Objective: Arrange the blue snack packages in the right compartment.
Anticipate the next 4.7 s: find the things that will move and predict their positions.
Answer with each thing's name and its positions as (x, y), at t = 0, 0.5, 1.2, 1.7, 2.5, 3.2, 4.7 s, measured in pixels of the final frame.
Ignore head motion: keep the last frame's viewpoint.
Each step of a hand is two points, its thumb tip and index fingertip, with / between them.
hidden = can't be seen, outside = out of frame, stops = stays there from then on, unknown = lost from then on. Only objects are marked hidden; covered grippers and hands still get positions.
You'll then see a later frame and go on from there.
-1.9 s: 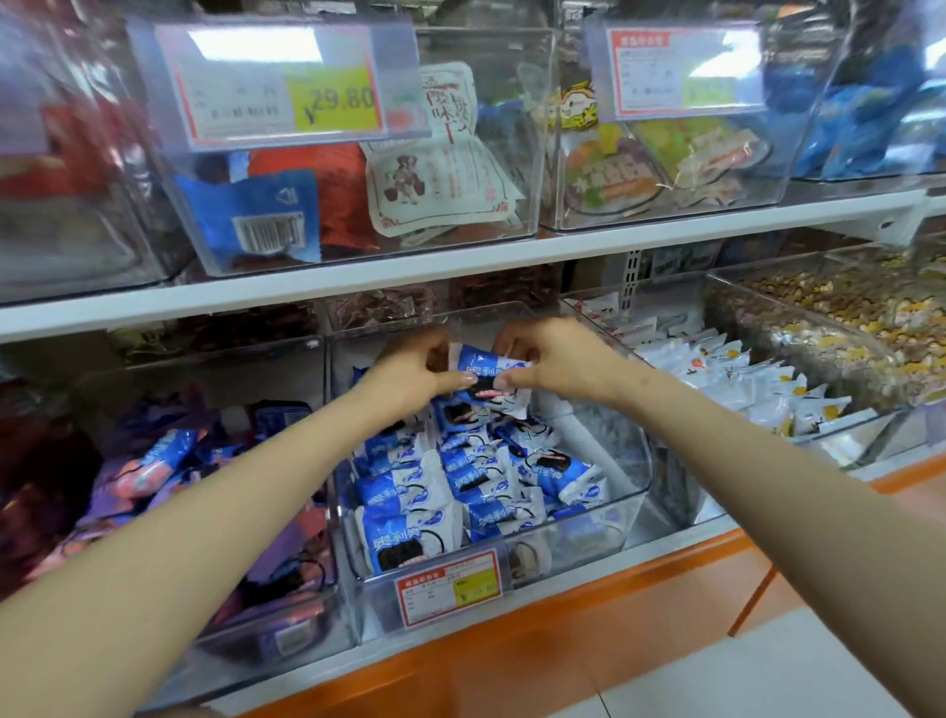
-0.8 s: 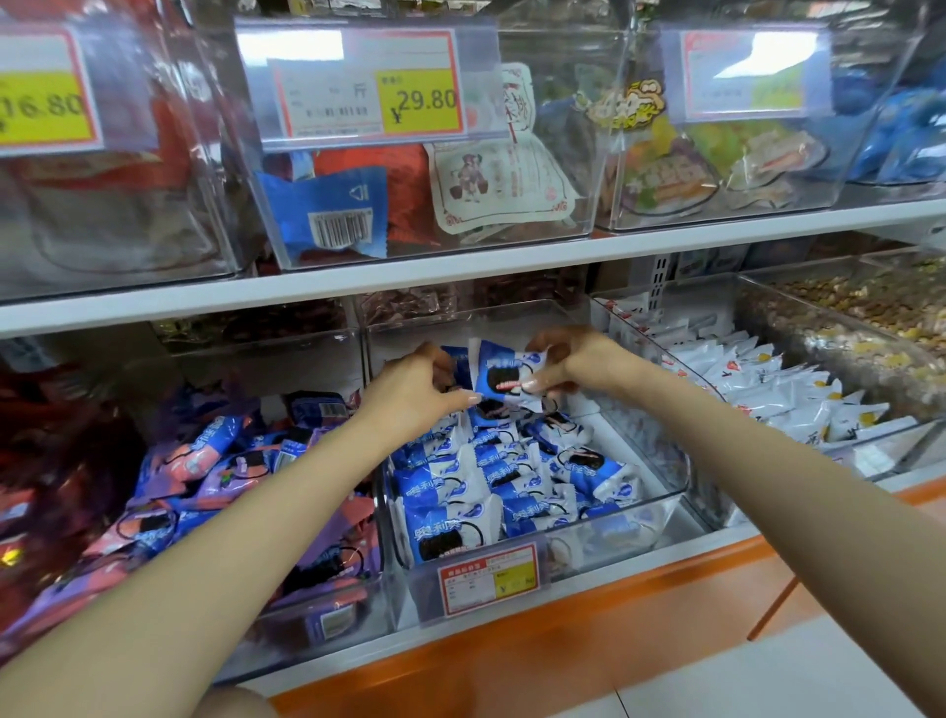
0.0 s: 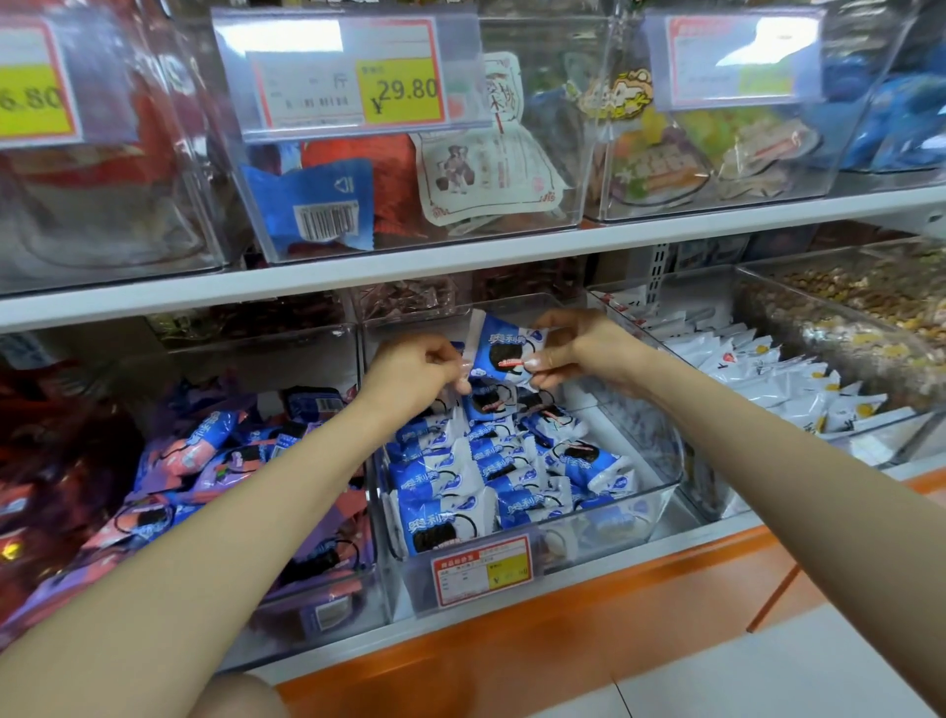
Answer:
blue and white cookie packet: (504, 352) (497, 417) (491, 412) stops
left hand: (468, 360)/(464, 368) (429, 359)/(429, 366) (450, 361)/(452, 352) (437, 359)/(449, 363) (439, 347)/(437, 353) (440, 346)/(436, 351) (458, 361)/(449, 351)
right hand: (527, 369)/(525, 337) (521, 423)/(531, 394) (498, 415)/(523, 390) (494, 415)/(503, 396) (517, 355)/(504, 356) (524, 358)/(507, 366) (532, 356)/(518, 353)

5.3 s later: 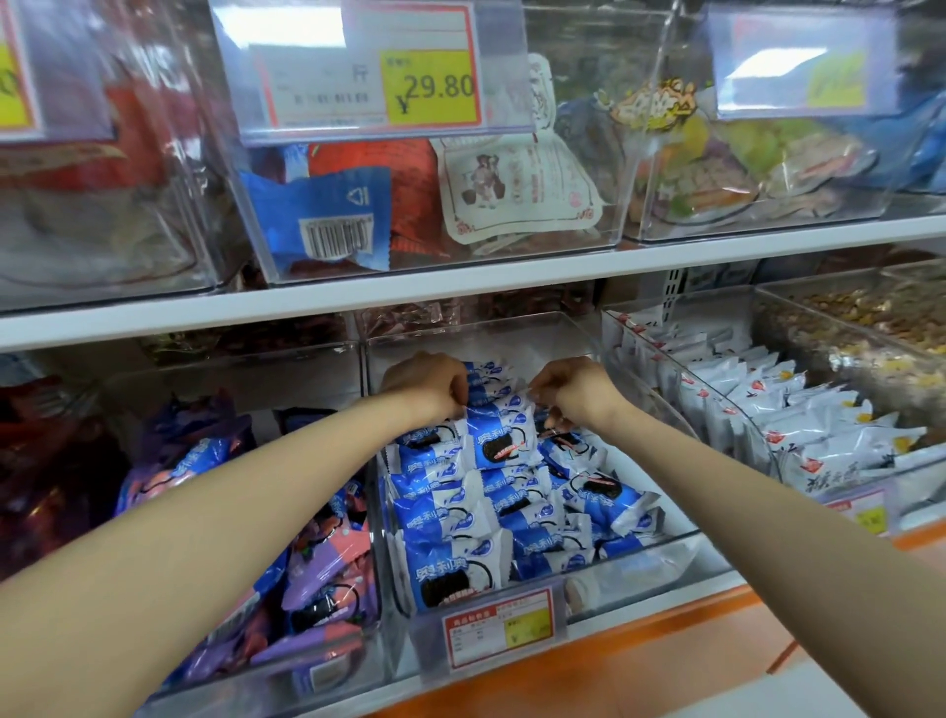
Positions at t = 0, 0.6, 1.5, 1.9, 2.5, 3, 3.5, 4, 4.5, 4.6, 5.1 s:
blue and white cookie packet: (501, 437) (506, 440) (511, 448) (514, 454) (514, 454) (514, 454) (514, 454) (514, 454) (500, 437) (497, 439) hidden
blue and white cookie packet: (571, 449) (571, 449) (561, 448) (568, 412) (576, 431) (571, 439) (579, 439) (627, 399) (566, 448) (555, 451) (515, 452)
left hand: (465, 409)/(467, 400) (495, 429)/(479, 411) (491, 401)/(485, 397) (513, 402)/(506, 396) (562, 455)/(548, 407) (563, 421)/(553, 425) (534, 396)/(535, 409) (546, 427)/(527, 406) (491, 424)/(476, 400) (490, 419)/(477, 401) (484, 408)/(472, 403)
right hand: (532, 392)/(530, 394) (550, 425)/(541, 416) (547, 471)/(577, 444) (585, 424)/(585, 374) (590, 443)/(602, 396) (610, 417)/(597, 412) (627, 409)/(641, 430) (668, 371)/(672, 390) (581, 455)/(584, 436) (564, 461)/(580, 437) (513, 451)/(540, 455)

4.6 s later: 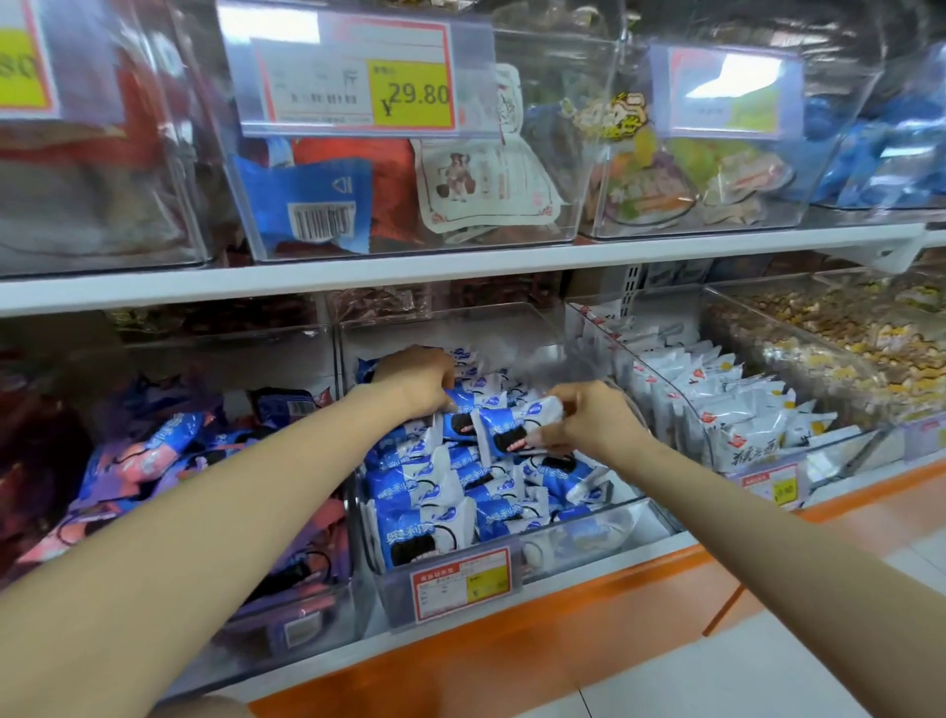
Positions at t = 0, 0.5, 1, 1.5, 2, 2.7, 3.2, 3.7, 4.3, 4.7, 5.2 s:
blue and white cookie packet: (517, 428) (481, 429) (482, 426) (494, 455) stops
blue and white cookie packet: (569, 477) (569, 477) (569, 477) (562, 452) (526, 420) (533, 420) hidden hidden hidden hidden hidden
blue and white cookie packet: hidden hidden hidden hidden hidden (541, 452) (541, 452) (538, 447) (531, 415) hidden hidden
blue and white cookie packet: hidden hidden hidden hidden hidden (552, 473) (552, 473) (552, 473) (552, 473) (560, 475) (552, 431)
left hand: (458, 400)/(446, 384) (453, 391)/(442, 386) (465, 425)/(448, 407) (477, 390)/(471, 385) (529, 418)/(515, 399) (505, 468)/(492, 422) (565, 417)/(556, 389) (522, 468)/(513, 443) (519, 427)/(517, 390) (550, 476)/(531, 455) (523, 440)/(515, 415)
right hand: (526, 439)/(540, 417) (479, 430)/(503, 434) (474, 429)/(509, 434) (549, 463)/(571, 427) (528, 447)/(560, 424) (608, 407)/(604, 412) (634, 388)/(626, 384) (644, 403)/(630, 397) (645, 405)/(629, 403) stops

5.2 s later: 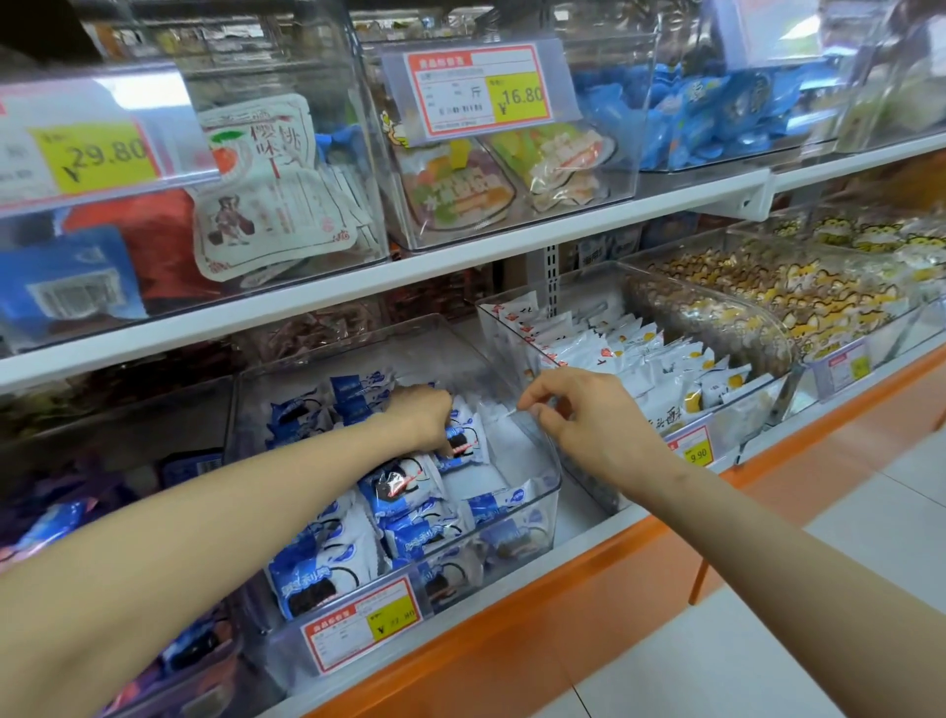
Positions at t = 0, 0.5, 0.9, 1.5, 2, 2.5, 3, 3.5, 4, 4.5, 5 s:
blue and white cookie packet: (401, 483) (401, 483) (401, 483) (401, 483) (401, 483) (401, 483) (397, 487) (430, 478) (455, 478) (445, 473) hidden
blue and white cookie packet: (508, 518) (508, 518) (513, 515) (484, 473) (478, 471) (471, 486) (471, 486) hidden hidden hidden hidden
left hand: (452, 452)/(440, 428) (493, 456)/(473, 436) (501, 527)/(501, 482) (487, 483)/(468, 433) (486, 473)/(467, 433) (362, 437)/(343, 417) (347, 450)/(341, 429) (386, 458)/(364, 431) (373, 434)/(360, 407) (371, 446)/(350, 429) (381, 450)/(365, 433)
right hand: (533, 402)/(517, 404) (533, 403)/(515, 406) (531, 403)/(513, 406) (528, 401)/(512, 405) (528, 402)/(511, 407) (481, 401)/(464, 394) (399, 497)/(404, 454) (443, 453)/(449, 439) (486, 492)/(504, 466) (495, 495)/(472, 469) (486, 465)/(460, 458)

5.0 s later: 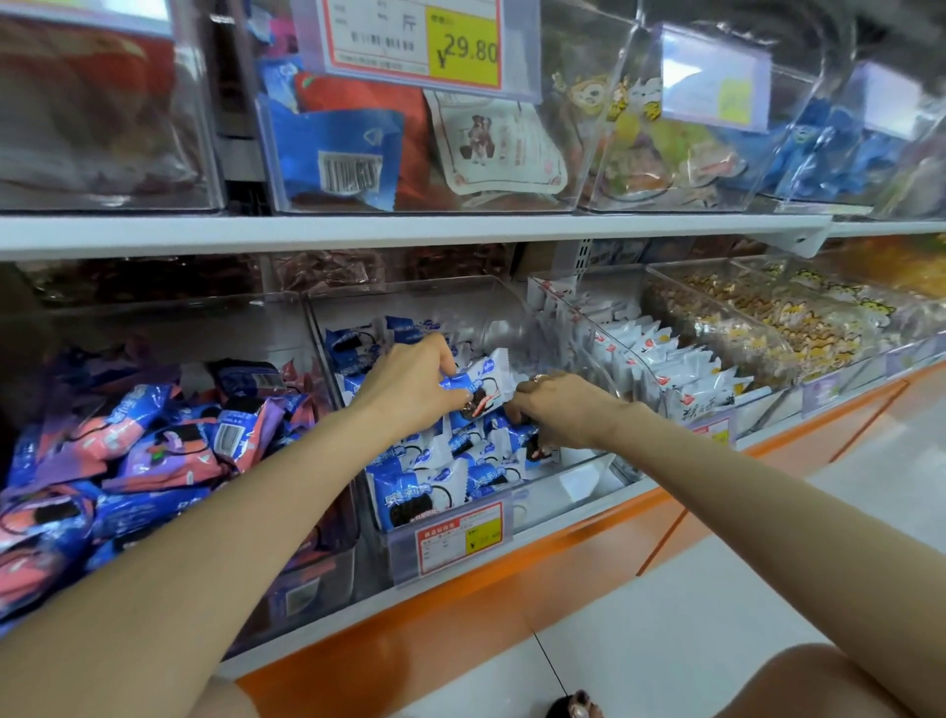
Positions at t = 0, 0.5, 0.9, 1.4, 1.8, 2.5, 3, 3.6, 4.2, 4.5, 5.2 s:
blue and white cookie packet: (482, 385) (539, 409) (513, 422) (508, 419) (507, 419) hidden hidden hidden hidden hidden hidden
left hand: (465, 390)/(452, 371) (518, 446)/(492, 417) (487, 484)/(472, 464) (472, 470)/(465, 466) (483, 471)/(480, 458) (402, 346)/(401, 346) (491, 398)/(487, 399) (549, 464)/(531, 446) (556, 461)/(539, 450) (533, 456)/(543, 462) (431, 334)/(421, 337)
right hand: (538, 421)/(510, 412) (548, 413)/(545, 376) (549, 448)/(529, 427) (540, 439)/(535, 427) (539, 444)/(530, 431) (447, 394)/(436, 363) (563, 453)/(557, 435) (584, 409)/(556, 404) (618, 404)/(610, 407) (612, 404)/(603, 406) (588, 391)/(578, 393)

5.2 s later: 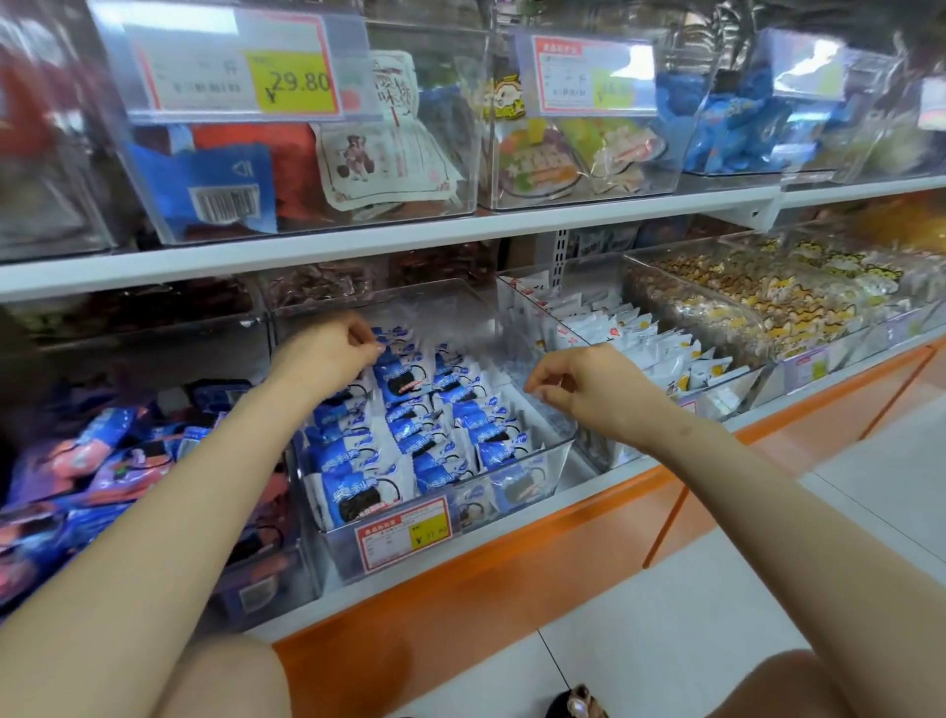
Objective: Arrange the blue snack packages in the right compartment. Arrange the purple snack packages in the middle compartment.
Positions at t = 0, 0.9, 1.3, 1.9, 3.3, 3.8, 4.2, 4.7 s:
purple, blue and pink snack packet: (93, 443) (93, 443) (93, 443) (93, 443) (111, 432) (125, 404) (196, 374) (181, 369)
purple and pink snack packet: (133, 472) (133, 472) (133, 472) (133, 472) (133, 472) (133, 472) (137, 474) (169, 421)
left hand: (383, 341)/(374, 344) (298, 374)/(307, 377) (303, 378)/(307, 383) (285, 439)/(287, 413) (98, 443)/(69, 393) (124, 418)/(93, 362) (143, 497)/(140, 441) (172, 421)/(154, 393)
right hand: (533, 385)/(526, 387) (386, 401)/(377, 406) (384, 398)/(393, 407) (384, 372)/(368, 373) (244, 381)/(237, 380) (130, 433)/(111, 387) (200, 393)/(226, 346) (237, 342)/(225, 333)

